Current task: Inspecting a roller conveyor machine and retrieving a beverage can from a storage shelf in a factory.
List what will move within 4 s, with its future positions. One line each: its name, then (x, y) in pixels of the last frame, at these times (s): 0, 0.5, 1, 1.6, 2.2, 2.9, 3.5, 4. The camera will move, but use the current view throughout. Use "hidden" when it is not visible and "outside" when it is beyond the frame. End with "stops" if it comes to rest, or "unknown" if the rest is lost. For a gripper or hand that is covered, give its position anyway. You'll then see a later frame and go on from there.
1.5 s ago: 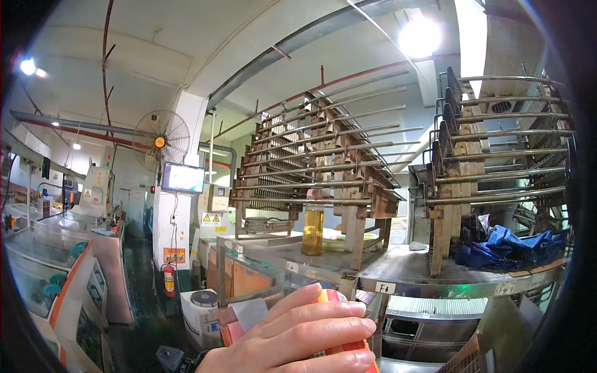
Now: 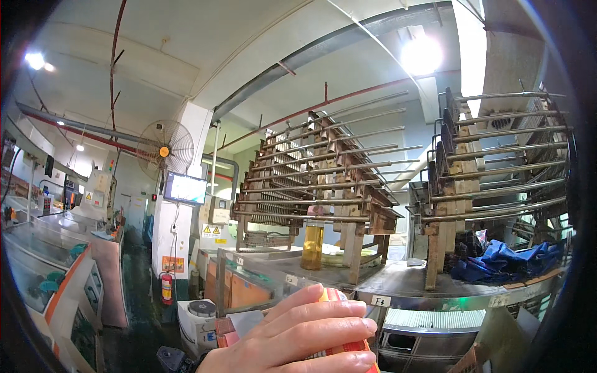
red and orange beverage can: hidden hidden (361, 342) (348, 356) outside outside hidden hidden

